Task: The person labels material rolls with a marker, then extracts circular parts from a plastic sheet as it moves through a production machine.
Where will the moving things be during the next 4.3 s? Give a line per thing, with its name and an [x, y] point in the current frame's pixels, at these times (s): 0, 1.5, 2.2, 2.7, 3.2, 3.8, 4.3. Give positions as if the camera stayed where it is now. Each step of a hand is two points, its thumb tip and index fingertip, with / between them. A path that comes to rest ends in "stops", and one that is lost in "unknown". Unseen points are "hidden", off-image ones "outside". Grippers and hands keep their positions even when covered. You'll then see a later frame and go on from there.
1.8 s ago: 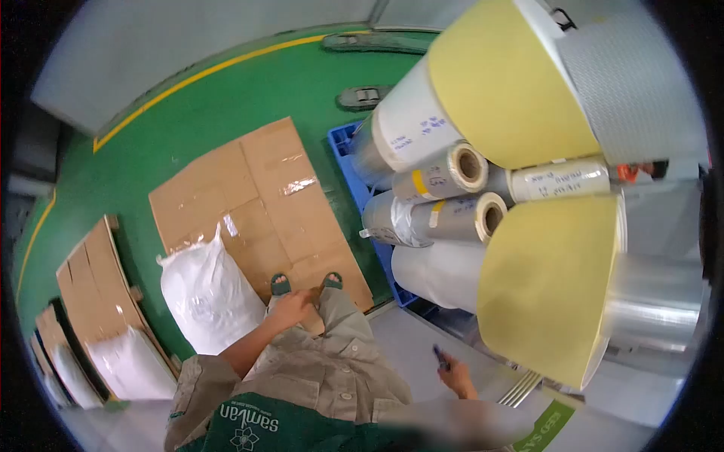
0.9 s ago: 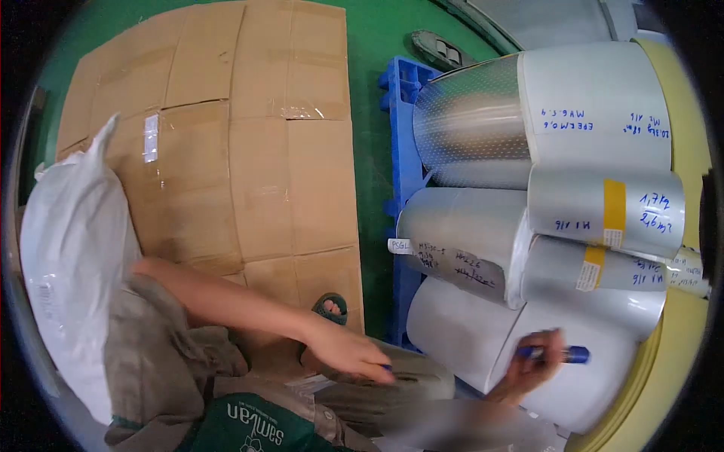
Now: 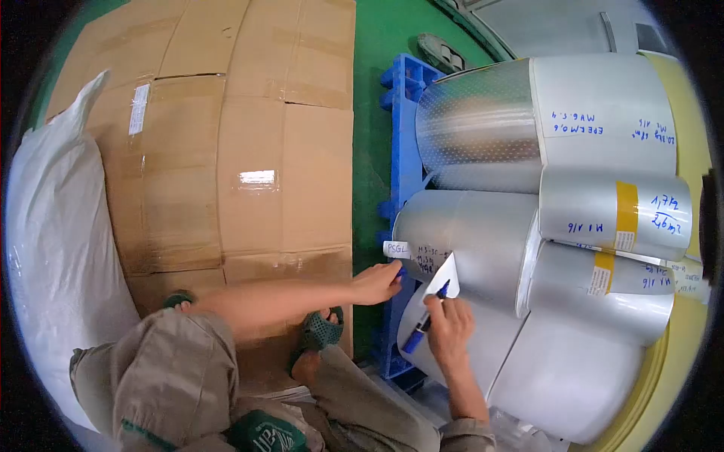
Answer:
blue marker pen: [427, 319] [500, 319] [516, 316] [507, 336] [406, 268] [483, 262] [542, 316]
small blue marker cap: [400, 271] [372, 245] [360, 247] [361, 247] [406, 312] [375, 270] [488, 283]
handwritten silver label strip: [436, 262] [449, 264] [444, 267] [447, 265] [451, 267] [442, 267] [440, 257]
left hand: [397, 285]/[394, 276] [379, 259]/[369, 248] [378, 262]/[365, 253] [378, 262]/[365, 255] [399, 309]/[404, 303] [371, 274]/[375, 266] [474, 292]/[480, 282]
right hand: [435, 307]/[431, 301] [508, 290]/[507, 302] [520, 288]/[526, 296] [505, 311]/[523, 297] [393, 259]/[401, 247] [478, 243]/[484, 235] [543, 293]/[554, 288]

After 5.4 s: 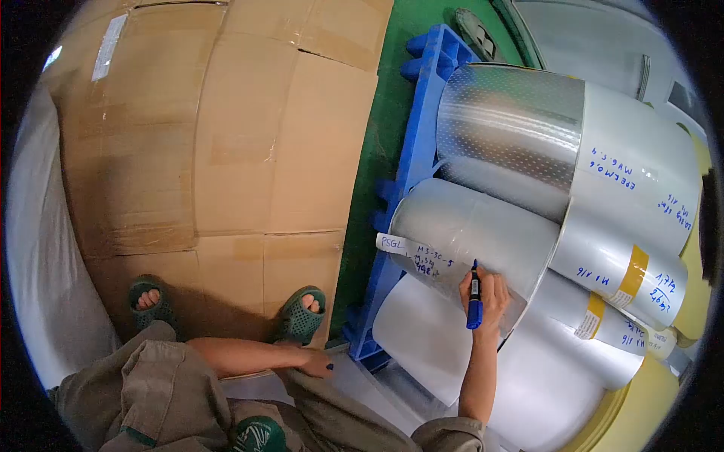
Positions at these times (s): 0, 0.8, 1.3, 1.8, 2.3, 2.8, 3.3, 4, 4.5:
blue marker pen: [474, 296] [463, 289] [480, 296] [474, 295] [473, 293] [472, 298] [477, 301] [488, 309] [488, 310]
right hand: [475, 274]/[481, 271] [466, 269]/[470, 269] [478, 273]/[485, 268] [476, 273]/[483, 266] [476, 273]/[480, 268] [478, 279]/[481, 273] [483, 276]/[488, 274] [493, 286]/[498, 282] [496, 286]/[500, 283]

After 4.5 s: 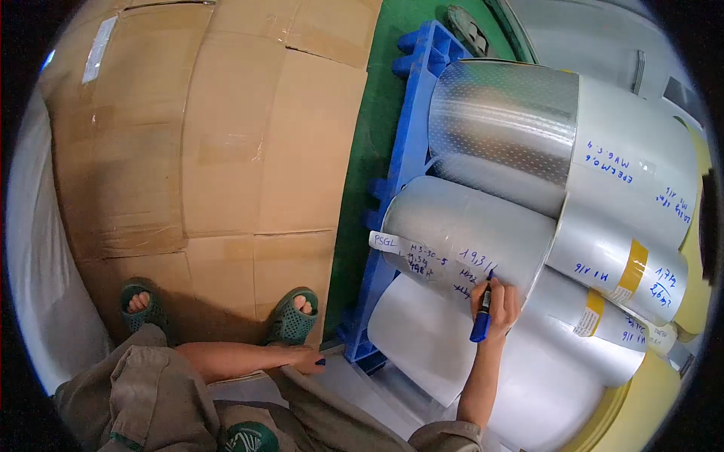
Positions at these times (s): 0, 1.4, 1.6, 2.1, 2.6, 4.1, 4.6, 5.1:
blue marker pen: [483, 308] [500, 323] [501, 316] [506, 318] [512, 326] [416, 293] [397, 327] outside
small blue marker cap: [320, 362] [320, 362] [319, 363] [319, 364] [319, 362] [329, 269] [329, 281] outside
left hand: [324, 370]/[315, 364] [324, 371]/[315, 365] [323, 371]/[314, 367] [323, 371]/[314, 365] [323, 371]/[314, 366] [335, 279]/[326, 274] [338, 287]/[326, 286] outside
right hand: [491, 284]/[496, 281] [509, 294]/[512, 294] [511, 291]/[516, 288] [514, 290]/[517, 292] [520, 296]/[524, 298] [415, 279]/[418, 281] [396, 311]/[399, 314] [544, 446]/[548, 441]

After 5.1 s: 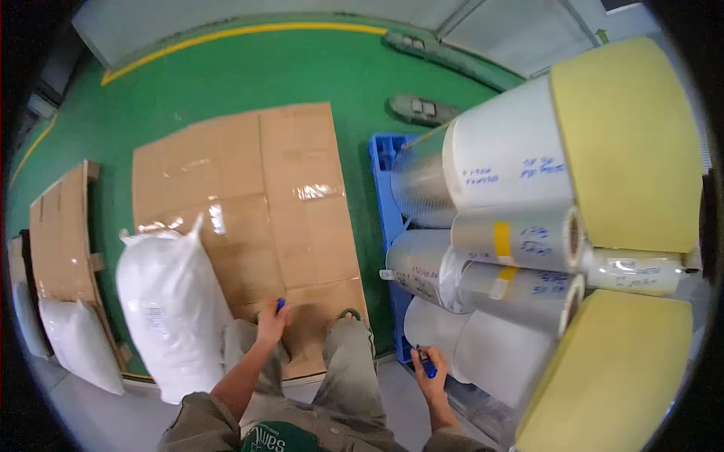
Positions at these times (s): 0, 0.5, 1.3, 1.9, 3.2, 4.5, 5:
blue marker pen: [427, 363] [556, 409] outside outside [214, 49] [382, 276] [382, 277]
small blue marker cap: [279, 304] [193, 360] outside hidden [410, 82] [450, 295] [451, 295]
left hand: [287, 306]/[283, 307] [189, 381]/[205, 349] outside outside [403, 74]/[410, 81] [439, 301]/[445, 297] [442, 301]/[446, 297]
right hand: [417, 353]/[423, 352] [533, 404]/[520, 388] outside outside [215, 59]/[218, 54] [389, 283]/[389, 281] [389, 283]/[389, 279]

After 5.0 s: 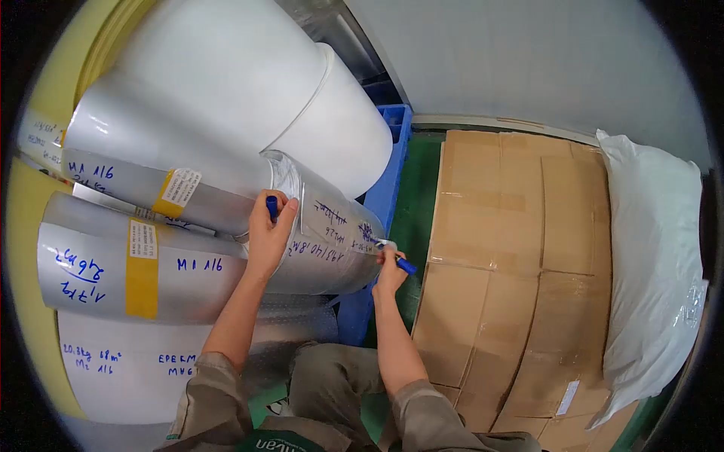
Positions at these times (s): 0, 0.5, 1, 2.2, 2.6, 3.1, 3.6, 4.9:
blue marker pen: [396, 259] hidden hidden outside [95, 432] [104, 389] [76, 345] [79, 317]
small blue marker cap: [273, 207] [213, 285] outside outside outside [111, 401] [85, 364] [85, 325]
left hand: [294, 201]/[284, 206] [224, 289]/[233, 278] outside outside outside [111, 402]/[112, 401] [84, 365]/[85, 363] [85, 326]/[86, 325]

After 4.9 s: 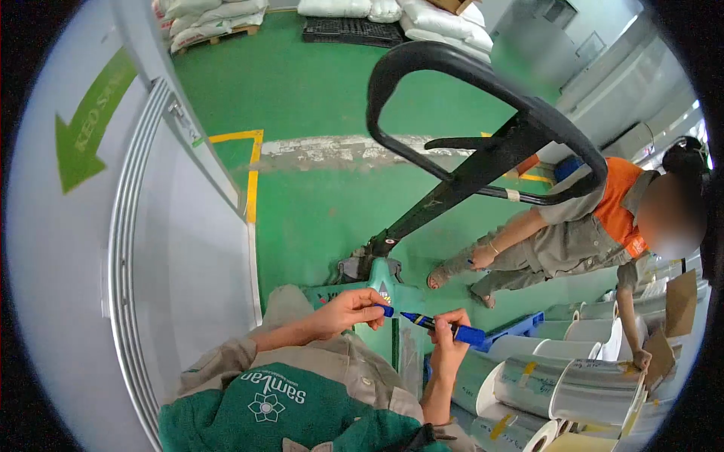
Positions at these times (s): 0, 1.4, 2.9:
blue marker pen: [447, 328] [375, 105] [369, 104]
small blue marker cap: [385, 311] [363, 97] [376, 105]
left hand: [380, 312]/[387, 311] [355, 97]/[357, 108] [372, 100]/[379, 110]
right hand: [439, 319]/[439, 322] [370, 86]/[377, 87] [380, 84]/[385, 93]

